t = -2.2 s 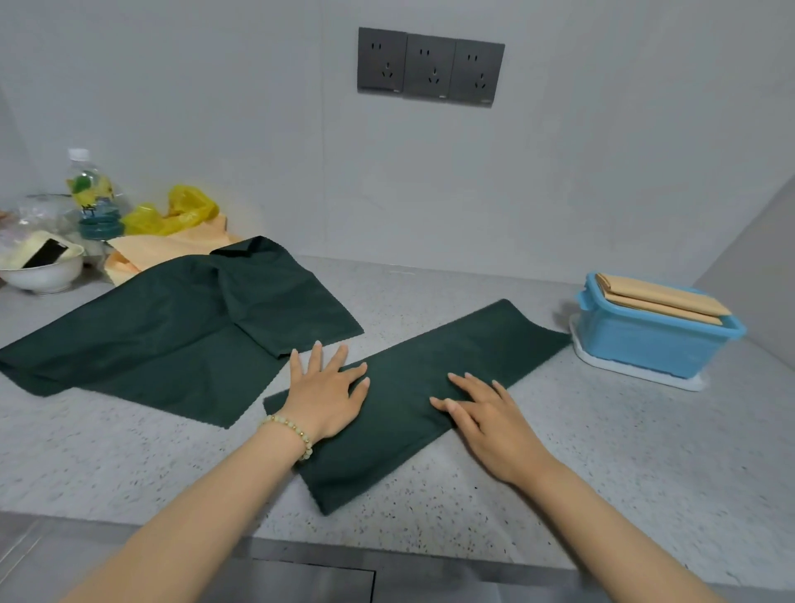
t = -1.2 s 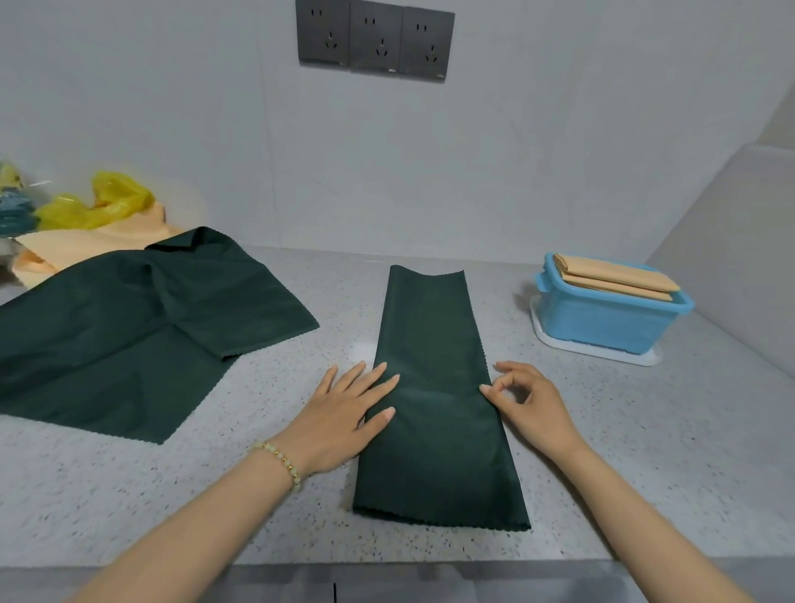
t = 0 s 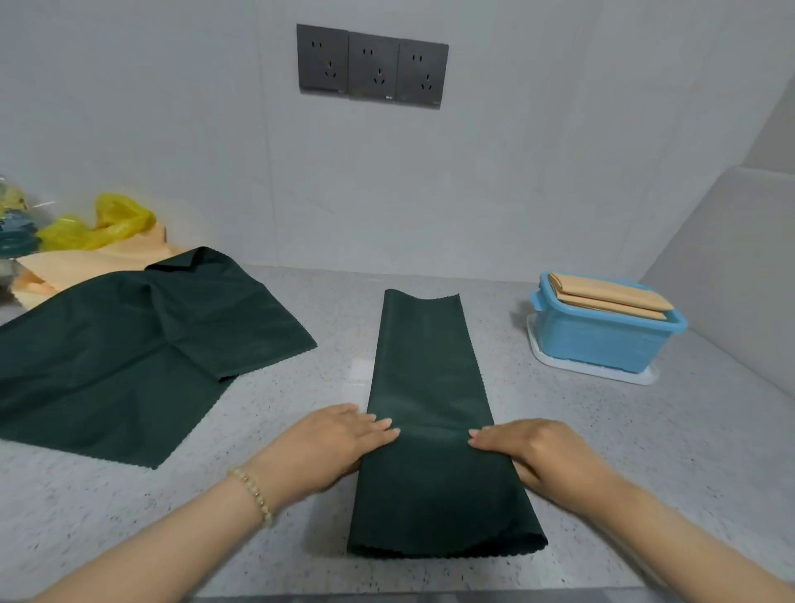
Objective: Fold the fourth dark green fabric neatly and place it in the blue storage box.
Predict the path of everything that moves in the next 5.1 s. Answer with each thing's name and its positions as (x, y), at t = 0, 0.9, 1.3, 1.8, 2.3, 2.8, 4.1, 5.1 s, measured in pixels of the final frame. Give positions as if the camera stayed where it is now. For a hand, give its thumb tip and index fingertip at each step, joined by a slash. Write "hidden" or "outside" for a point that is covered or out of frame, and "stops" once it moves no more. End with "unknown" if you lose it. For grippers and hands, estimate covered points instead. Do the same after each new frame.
dark green fabric: (432, 410) (425, 362) (422, 365) (426, 362) (419, 364) (416, 384) (422, 355) (418, 365)
left hand: (361, 437)/(404, 415) (381, 369)/(366, 400) (380, 370)/(365, 400) (419, 385)/(417, 351) (414, 398)/(402, 359) (398, 470)/(386, 387) (383, 360)/(353, 380) (377, 344)/(367, 326)
right hand: (498, 465)/(469, 446) (472, 379)/(486, 404) (474, 376)/(487, 400) (473, 377)/(486, 393) (439, 402)/(437, 368) (454, 472)/(455, 395) (454, 360)/(465, 376) (457, 349)/(460, 326)

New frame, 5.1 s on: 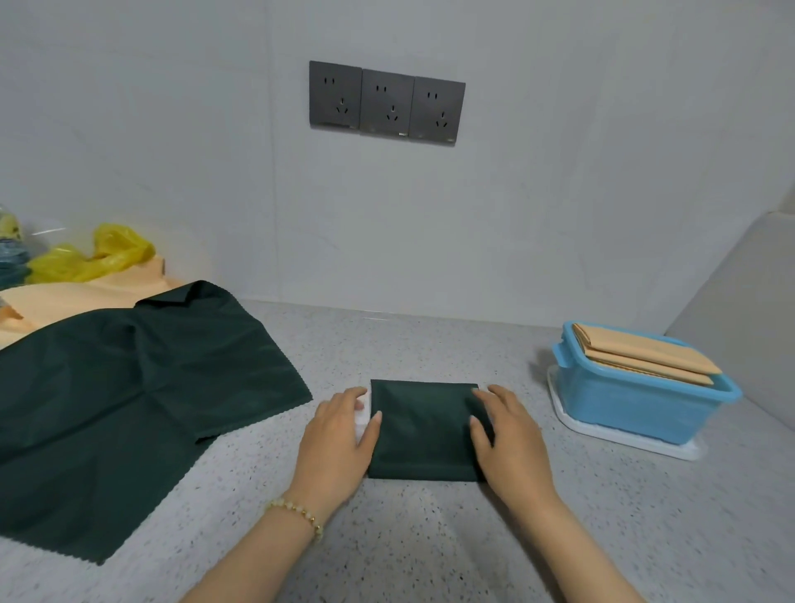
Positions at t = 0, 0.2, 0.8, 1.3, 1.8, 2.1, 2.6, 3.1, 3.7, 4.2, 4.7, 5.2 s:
dark green fabric: (426, 430) (413, 430) (431, 478) (456, 518) (445, 500) (451, 479) (439, 469) (427, 467) (423, 463) (436, 465) (447, 462) (473, 433)
left hand: (380, 406)/(369, 382) (398, 392)/(393, 360) (444, 509)/(399, 415) (432, 547)/(442, 489) (389, 532)/(399, 482) (391, 477)/(360, 502) (386, 445)/(367, 488) (386, 451)/(359, 471) (405, 450)/(410, 414) (405, 452)/(408, 413) (402, 449)/(394, 411) (427, 431)/(374, 384)
right hand: (472, 413)/(475, 384) (425, 395)/(425, 369) (448, 465)/(463, 419) (494, 602)/(474, 488) (517, 531)/(498, 504) (500, 492)/(523, 521) (495, 460)/(507, 458) (420, 450)/(418, 416) (420, 446)/(416, 411) (463, 453)/(459, 416) (510, 445)/(518, 470) (504, 410)/(504, 393)

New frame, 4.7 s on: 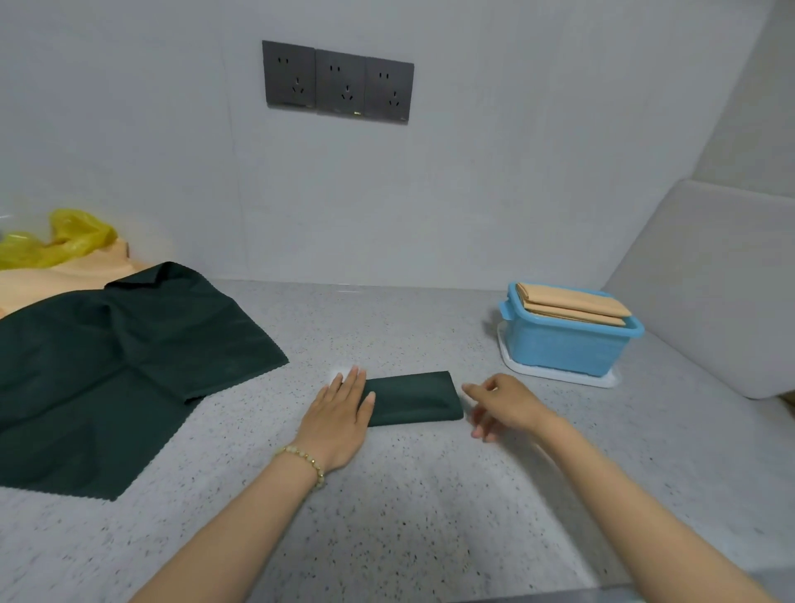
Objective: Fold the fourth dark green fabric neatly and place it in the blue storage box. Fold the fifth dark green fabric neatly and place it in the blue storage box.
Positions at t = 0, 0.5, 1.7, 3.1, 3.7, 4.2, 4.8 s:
dark green fabric: (407, 398) (421, 372) (568, 303) stops
dark green fabric: (109, 368) (109, 368) hidden (108, 367) (346, 409) (348, 441) (334, 428)
left hand: (370, 395)/(363, 366) (389, 373)/(343, 342) (539, 291)/(526, 286) (261, 379)/(255, 353) (350, 392)/(325, 364) (313, 398)/(316, 382) (333, 380)/(320, 343)
right hand: (462, 384)/(469, 404) (454, 354)/(455, 342) (602, 293)/(599, 288) (344, 356)/(341, 340) (408, 370)/(411, 350) (435, 376)/(446, 385) (389, 335)/(387, 328)

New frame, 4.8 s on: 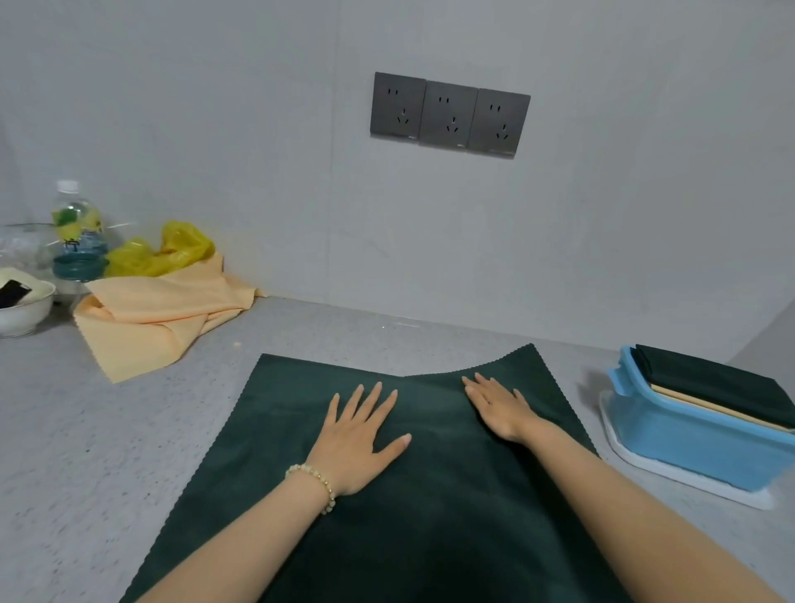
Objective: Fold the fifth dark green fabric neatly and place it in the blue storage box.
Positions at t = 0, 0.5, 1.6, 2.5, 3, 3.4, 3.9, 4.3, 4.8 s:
dark green fabric: (404, 497) (398, 464) (423, 469) (428, 537) (417, 477) (410, 470) (416, 468) (407, 466) (416, 469)
left hand: (406, 436)/(394, 388) (400, 402)/(390, 369) outside/(433, 523) (380, 583)/(356, 580) (358, 457)/(352, 450) (348, 436)/(340, 442) (395, 475)/(391, 436) (394, 492)/(389, 442) (376, 485)/(367, 437)
right hand: (469, 388)/(465, 378) (464, 425)/(464, 399) outside/(451, 555) outside (502, 477)/(511, 483) (498, 460)/(506, 469) (448, 458)/(442, 435) (413, 492)/(418, 449) (564, 518)/(578, 477)

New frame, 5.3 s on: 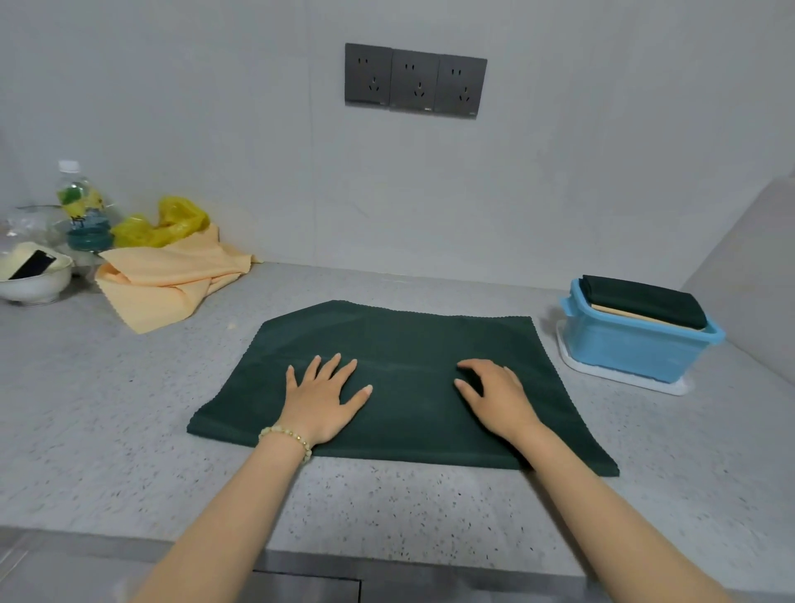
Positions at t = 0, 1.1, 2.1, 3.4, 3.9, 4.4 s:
dark green fabric: (404, 383) (399, 387) (397, 381) (394, 407) (401, 412) (403, 413)
left hand: (369, 384)/(355, 356) (358, 333)/(352, 338) (356, 291)/(337, 292) (388, 446)/(406, 428) (386, 459)/(403, 438) (393, 380)/(392, 352)
right hand: (457, 379)/(458, 365) (459, 344)/(461, 325) (473, 310)/(476, 314) (603, 462)/(559, 429) (451, 470)/(439, 442) (453, 465)/(436, 453)

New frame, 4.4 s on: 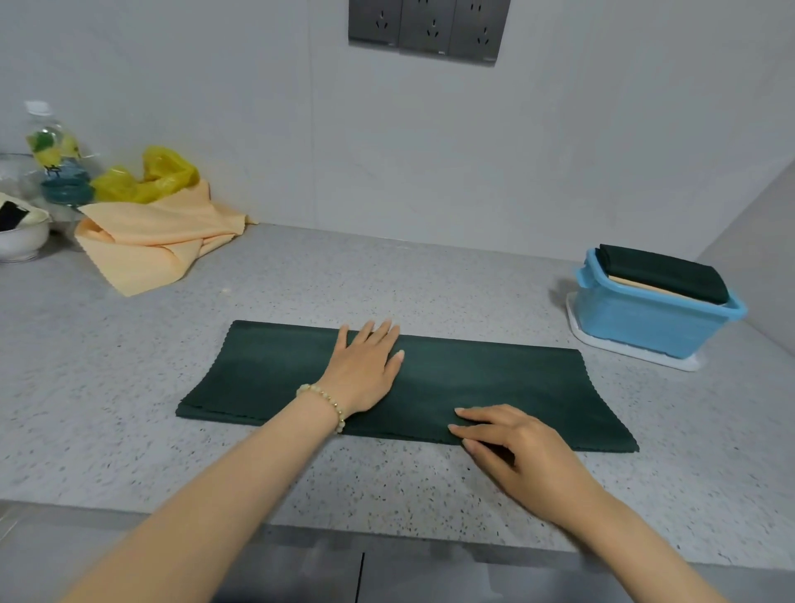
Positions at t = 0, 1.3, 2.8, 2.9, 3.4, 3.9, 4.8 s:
dark green fabric: (410, 385) (408, 385) (447, 377) (448, 379) (445, 378) (451, 336) (439, 316)
left hand: (399, 351)/(398, 322) (326, 351)/(312, 319) (410, 374)/(417, 342) (409, 366)/(418, 337) (383, 381)/(414, 361) (397, 343)/(382, 363) (395, 328)/(380, 335)
right hand: (463, 440)/(446, 428) (510, 363)/(515, 338) (493, 364)/(503, 371) (499, 361)/(504, 360) (519, 413)/(481, 387) (495, 368)/(505, 384) (488, 338)/(497, 343)

